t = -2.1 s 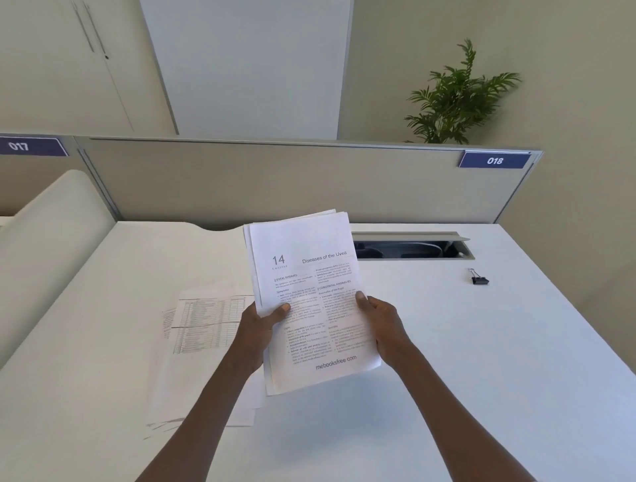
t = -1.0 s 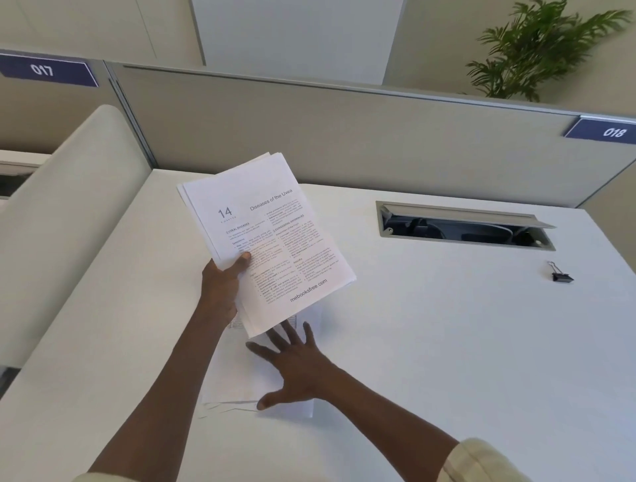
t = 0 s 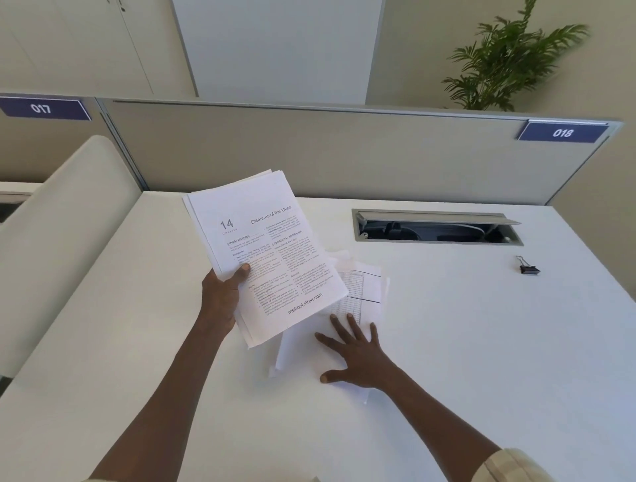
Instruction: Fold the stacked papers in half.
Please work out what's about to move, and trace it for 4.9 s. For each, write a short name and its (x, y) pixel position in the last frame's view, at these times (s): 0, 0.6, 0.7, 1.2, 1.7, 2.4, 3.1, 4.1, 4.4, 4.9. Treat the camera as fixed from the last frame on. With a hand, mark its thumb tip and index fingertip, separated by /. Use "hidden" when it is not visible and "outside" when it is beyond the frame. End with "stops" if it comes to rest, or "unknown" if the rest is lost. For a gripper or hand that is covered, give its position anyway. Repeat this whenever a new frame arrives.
stack of printed papers: (265, 257) (300, 273) (306, 276) (318, 286) (327, 297) (330, 297) (332, 300) (339, 304) (342, 310) (343, 310)
sheet with a bold-lined table: (333, 323) (423, 338) (433, 340) (474, 351) (468, 349) (469, 341) (504, 308) (516, 321) (517, 297) (489, 305)
left hand: (249, 268)/(243, 256) (287, 285)/(277, 273) (292, 287)/(282, 275) (309, 301)/(297, 285) (317, 311)/(305, 297) (320, 309)/(309, 295) (321, 311)/(310, 298) (326, 313)/(316, 302) (325, 314)/(318, 307) (353, 316)/(348, 306)
right hand: (320, 378)/(320, 331) (407, 394)/(391, 343) (419, 395)/(399, 343) (445, 389)/(428, 348) (447, 353)/(478, 339) (462, 352)/(484, 340) (499, 319)/(502, 320) (513, 322)/(515, 331) (515, 305)/(512, 308) (479, 298)/(478, 294)

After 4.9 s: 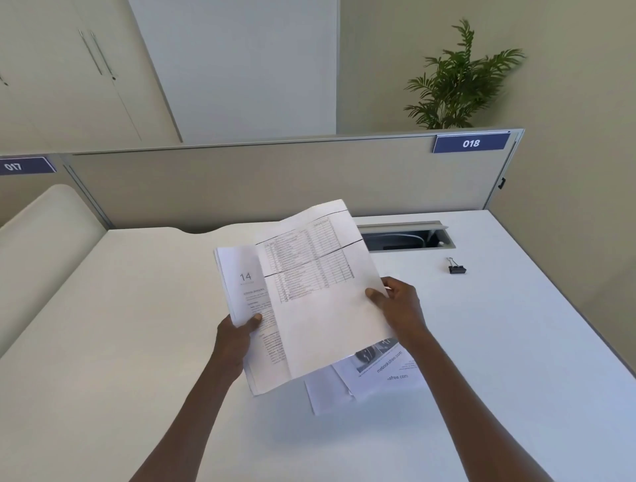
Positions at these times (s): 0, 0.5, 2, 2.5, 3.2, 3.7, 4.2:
stack of printed papers: (254, 316) (301, 311) (288, 314) (282, 317) (265, 313) (282, 316) (293, 302)
sheet with a bold-lined table: (322, 288) (306, 303) (289, 311) (284, 315) (267, 312) (244, 291) hidden
sheet with four gray photos: (370, 360) (370, 360) (367, 330) (360, 322) (347, 266) (308, 287) (303, 288)
left hand: (262, 320)/(261, 312) (278, 318)/(284, 306) (264, 319)/(264, 308) (259, 323)/(260, 312) (245, 319)/(242, 311) (270, 314)/(272, 303) (275, 316)/(281, 303)
right hand: (369, 292)/(369, 289) (348, 303)/(353, 283) (378, 344)/(401, 327) (383, 338)/(396, 333) (382, 286)/(385, 292) (342, 300)/(349, 293) (345, 297)/(342, 295)

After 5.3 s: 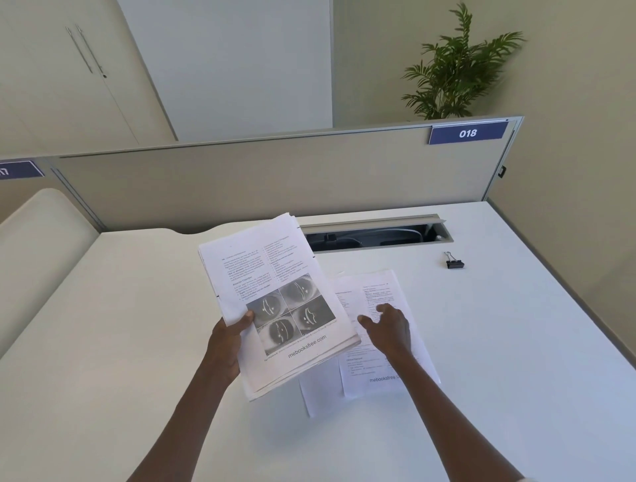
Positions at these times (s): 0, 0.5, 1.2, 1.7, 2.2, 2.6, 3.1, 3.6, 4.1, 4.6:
stack of printed papers: (278, 304) (279, 307) (274, 313) (264, 311) (272, 317) (294, 309) (295, 307) (280, 315) (261, 326) (238, 327)
sheet with four gray photos: (278, 299) (279, 304) (274, 310) (265, 308) (247, 303) hidden hidden hidden hidden hidden
sheet with two text columns: (378, 330) (372, 329) (368, 320) (357, 266) (299, 295) (295, 303) (291, 305) (287, 317) (261, 336) (201, 329)
creased sheet with handwritten table: (322, 391) (322, 391) (322, 391) (322, 391) (322, 391) (322, 391) (322, 391) (322, 391) (346, 348) (311, 341)
left hand: (255, 316)/(256, 301) (256, 318)/(258, 304) (251, 321)/(250, 309) (245, 318)/(240, 308) (263, 315)/(264, 307) (270, 316)/(276, 310) (257, 299)/(267, 301) (254, 320)/(254, 308) (237, 333)/(239, 320) (214, 334)/(215, 323)
right hand: (360, 317)/(377, 311) (378, 359)/(423, 344) (409, 334)/(414, 336) (396, 281)/(402, 293) (353, 298)/(357, 297) (342, 309)/(348, 298) (333, 315)/(342, 288) (356, 325)/(378, 317) (354, 366)/(391, 340) (365, 347)/(375, 344)

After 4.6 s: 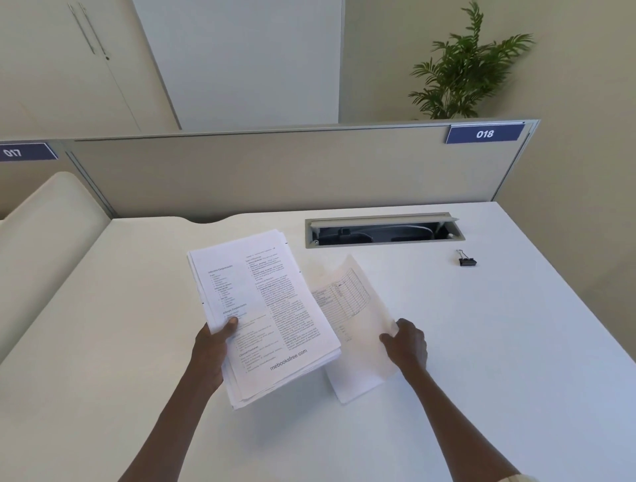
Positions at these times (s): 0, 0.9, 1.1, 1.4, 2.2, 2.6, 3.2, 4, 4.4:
stack of printed papers: (263, 316) (286, 303) (299, 298) (306, 295) (318, 285) (317, 255) (315, 277) (308, 282) (305, 281)
creased sheet with handwritten table: (355, 330) (218, 272) (227, 305) (264, 292) (251, 248) (244, 210) (250, 231) (243, 244) (207, 233)
left hand: (241, 322)/(241, 311) (273, 295)/(276, 291) (277, 303)/(281, 294) (284, 301)/(289, 291) (275, 265)/(293, 271) (282, 257)/(284, 251) (293, 265)/(286, 257) stops
right hand: (385, 338)/(394, 337) (351, 292)/(363, 291) (348, 303)/(362, 298) (356, 301)/(370, 298) (340, 285)/(348, 271) (340, 268)/(347, 257) (334, 274)/(343, 263) (307, 247)/(326, 208) (299, 259)/(310, 227)

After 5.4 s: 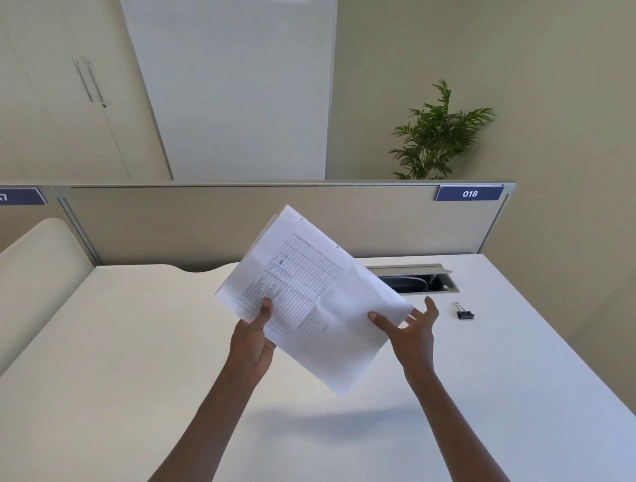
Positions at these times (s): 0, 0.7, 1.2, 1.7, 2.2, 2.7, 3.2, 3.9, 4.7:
stack of printed papers: (314, 298) (326, 309) (324, 342) (323, 331) (318, 355) (316, 360) (314, 357) (334, 367) (361, 333)
creased sheet with handwritten table: (314, 298) (326, 309) (324, 342) (323, 331) (318, 355) (316, 360) (314, 357) (334, 367) (361, 333)
left hand: (271, 301)/(272, 290) (270, 317)/(262, 311) (279, 335)/(277, 322) (280, 331)/(270, 353) (287, 357)/(271, 350) (284, 365)/(267, 357) (281, 370)/(265, 363) (289, 356)/(289, 348) (328, 354)/(330, 346)
right hand: (371, 314)/(423, 296) (369, 323)/(372, 315) (372, 339)/(371, 331) (366, 335)/(373, 338) (357, 368)/(365, 359) (358, 370)/(364, 360) (355, 371)/(361, 364) (380, 379)/(383, 366) (378, 370)/(388, 361)

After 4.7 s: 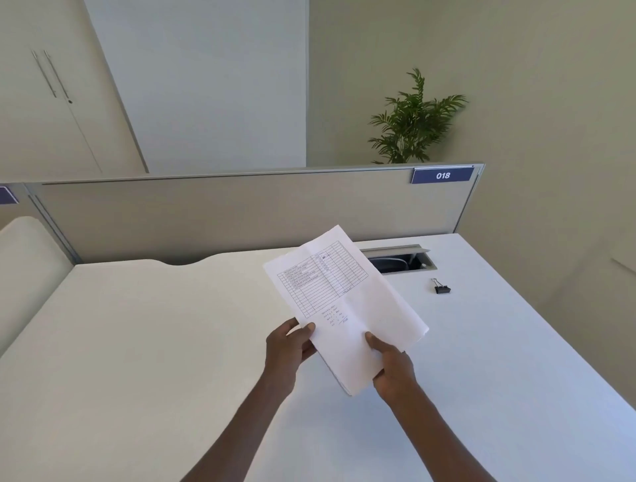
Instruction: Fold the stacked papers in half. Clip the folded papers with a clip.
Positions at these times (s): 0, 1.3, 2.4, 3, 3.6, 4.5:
stack of printed papers: (345, 308) (362, 346) (358, 340) stops
creased sheet with handwritten table: (345, 308) (362, 346) (358, 340) stops
black binder clip: (441, 288) (441, 288) (441, 288) (441, 288) (439, 288) (428, 283)
left hand: (313, 328)/(315, 320) (329, 349)/(330, 343) (333, 330)/(320, 324) (367, 320)/(350, 306) (368, 319)/(352, 307) (380, 296)/(373, 291)
right hand: (361, 339)/(371, 332) (413, 365)/(411, 360) (402, 349)/(410, 354) (438, 303)/(439, 300) (437, 294)/(440, 291) (430, 294)/(427, 286)

